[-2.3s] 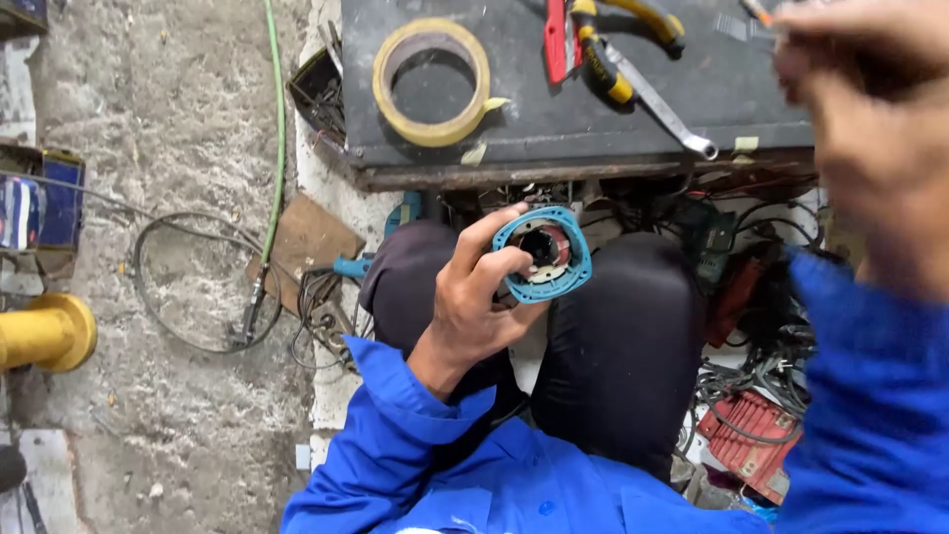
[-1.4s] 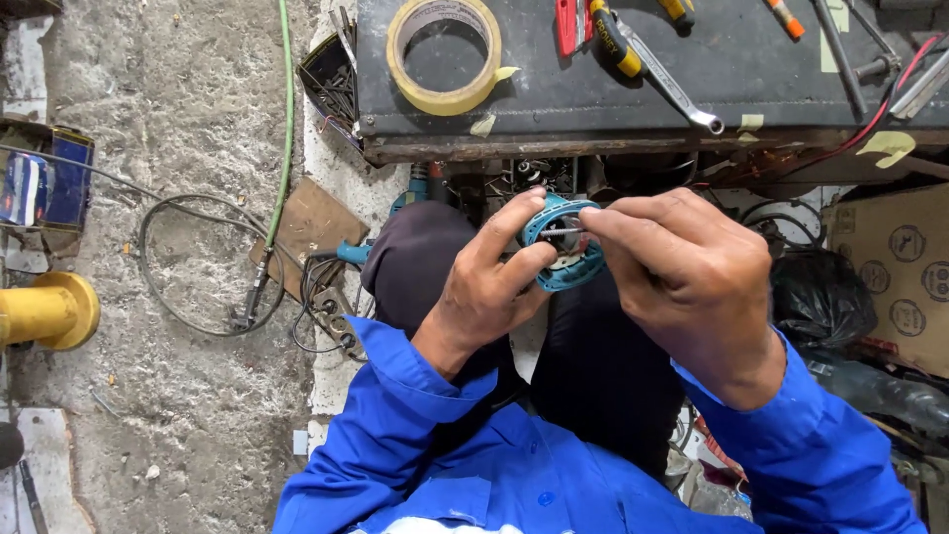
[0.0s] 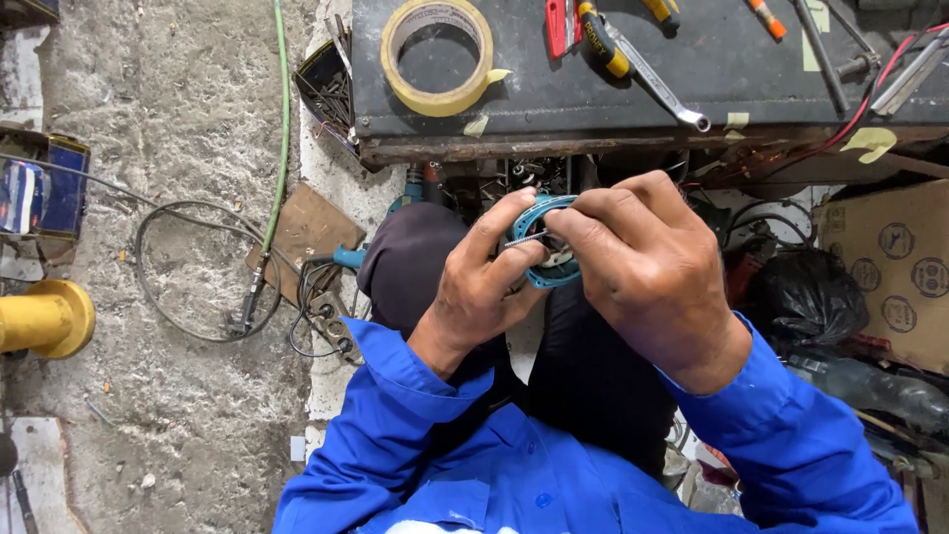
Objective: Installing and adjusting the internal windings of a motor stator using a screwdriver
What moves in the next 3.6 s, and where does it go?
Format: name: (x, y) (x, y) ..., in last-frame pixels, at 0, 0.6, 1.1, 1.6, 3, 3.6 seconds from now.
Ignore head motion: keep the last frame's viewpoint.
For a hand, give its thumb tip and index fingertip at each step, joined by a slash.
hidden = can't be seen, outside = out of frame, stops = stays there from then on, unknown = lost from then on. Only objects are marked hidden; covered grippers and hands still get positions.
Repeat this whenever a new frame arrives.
long thin screw: (529, 237) hidden hidden (551, 263) hidden hidden
left hand: (561, 268)/(540, 252) (555, 259)/(532, 255) (552, 262)/(536, 256) (534, 251)/(534, 253) (550, 275)/(525, 240) (552, 271)/(493, 197)
right hand: (587, 207)/(553, 214) (613, 241)/(601, 245) (610, 262)/(615, 297) (560, 270)/(570, 276) (527, 322)/(544, 208) (532, 283)/(546, 176)

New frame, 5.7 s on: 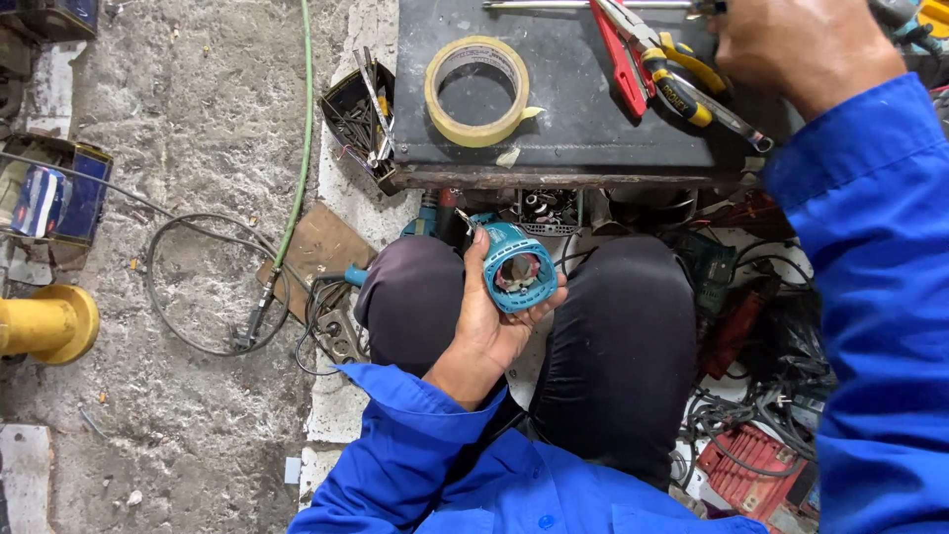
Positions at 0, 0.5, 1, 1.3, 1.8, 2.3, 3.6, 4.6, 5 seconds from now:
teal motor housing with stator: (516, 268) (514, 267) (506, 268) (509, 270) (506, 270) (504, 270) (501, 266) (497, 264) (490, 265)
long blue-handled screwdriver: hidden hidden hidden (734, 296) (705, 399) (680, 406) (629, 429) (614, 434) (596, 449)
left hand: (478, 233)/(536, 251) (474, 227)/(531, 253) (466, 235)/(524, 249) (467, 237)/(525, 250) (469, 240)/(526, 251) (466, 240)/(526, 254) (466, 240)/(525, 250) stops

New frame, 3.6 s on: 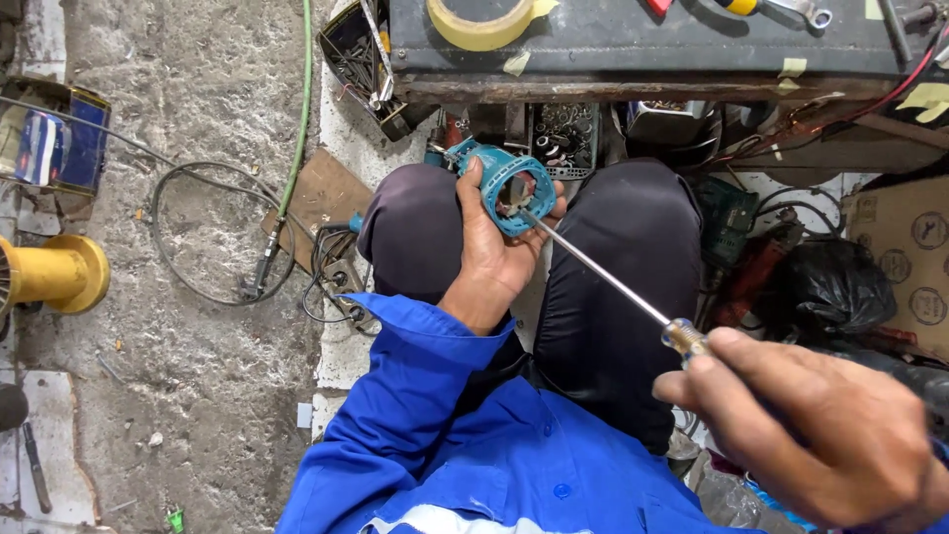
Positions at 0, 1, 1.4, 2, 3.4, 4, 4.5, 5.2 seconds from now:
long blue-handled screwdriver: (652, 313) (636, 320) (615, 335) (604, 333) (641, 307) (649, 299) (719, 161) outside
right hand: (703, 425)/(693, 369) (648, 412)/(665, 398) (603, 408)/(648, 408) (615, 418)/(632, 417) (673, 353)/(663, 323) (666, 339)/(674, 309) unknown

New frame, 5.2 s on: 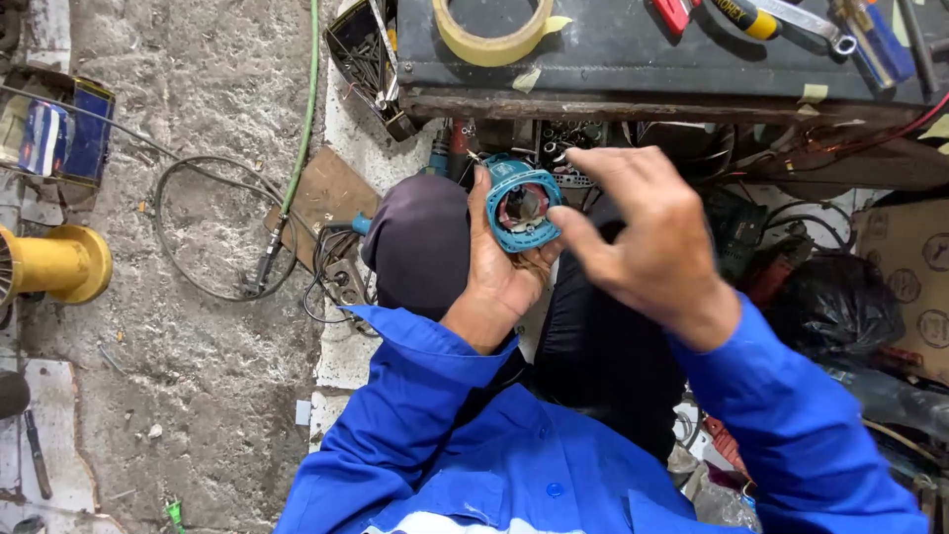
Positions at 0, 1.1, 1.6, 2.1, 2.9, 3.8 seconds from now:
left hand: (476, 172)/(531, 182) (491, 175)/(541, 190) (494, 174)/(544, 187) (485, 179)/(546, 203) (498, 176)/(544, 189) (492, 175)/(539, 195)
right hand: (561, 208)/(574, 153) (537, 195)/(532, 174) (536, 199)/(538, 179) (823, 129)/(798, 79) (847, 68)/(860, 34) (654, 148)/(640, 137)

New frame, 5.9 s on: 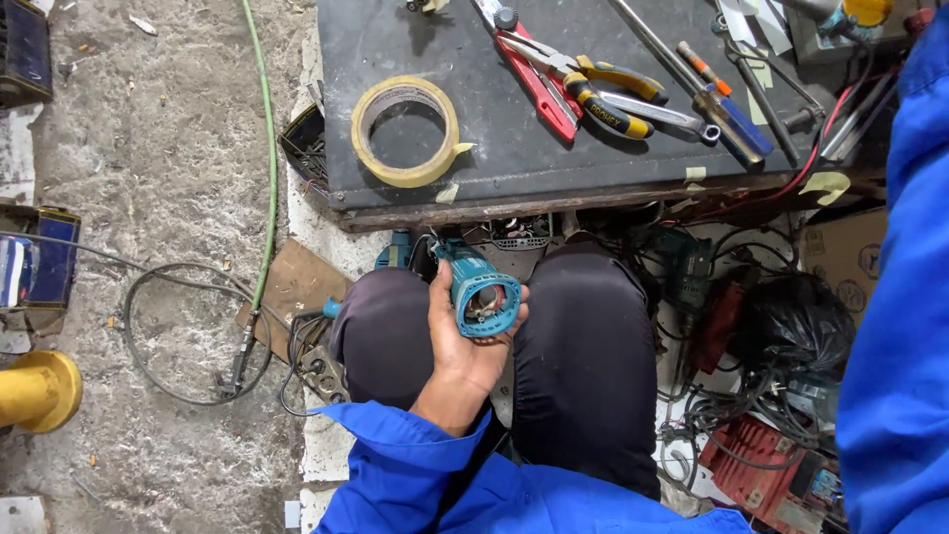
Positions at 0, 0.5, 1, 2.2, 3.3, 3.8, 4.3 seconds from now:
teal motor housing with stator: (480, 294) (479, 298) (477, 301) (476, 293) (455, 290) stops
yellow-handled screwdriver: hidden hidden (684, 126) (658, 155) (603, 372) (567, 398) (563, 398)
left hand: (443, 264)/(492, 270) (439, 268)/(489, 274) (436, 271)/(486, 274) (436, 270)/(490, 271) (411, 276)/(473, 263) (418, 290)/(458, 265) (418, 285)/(459, 264)

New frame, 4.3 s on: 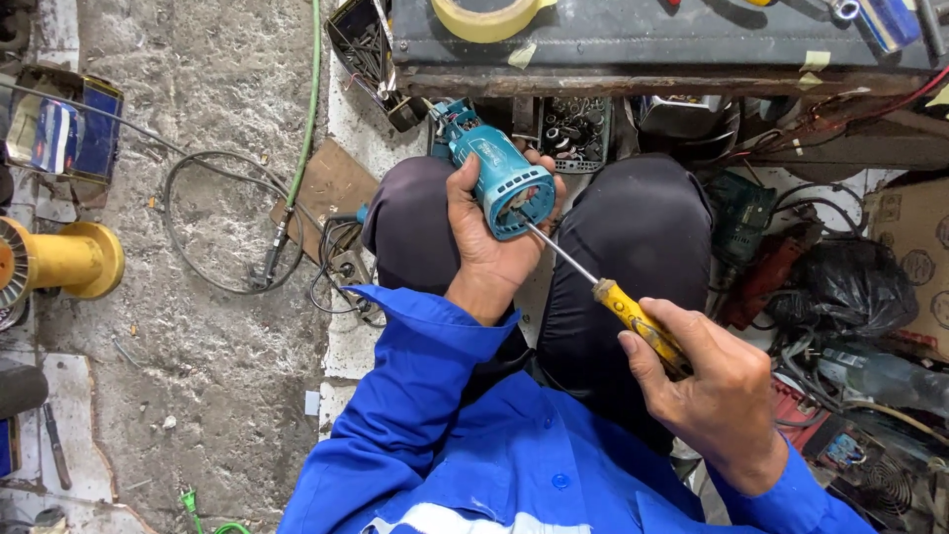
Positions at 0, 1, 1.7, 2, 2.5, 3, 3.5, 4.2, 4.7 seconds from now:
yellow-handled screwdriver: (611, 295) (597, 295) (591, 294) (583, 284) (596, 286) (591, 287) (607, 292) stops
right hand: (627, 336)/(645, 305) (624, 317)/(601, 298) (603, 314)/(592, 286) (592, 297)/(583, 274) (600, 314)/(592, 289) (604, 293)/(591, 277) (620, 336)/(623, 286) (609, 332)/(618, 293) (620, 326)/(619, 293)

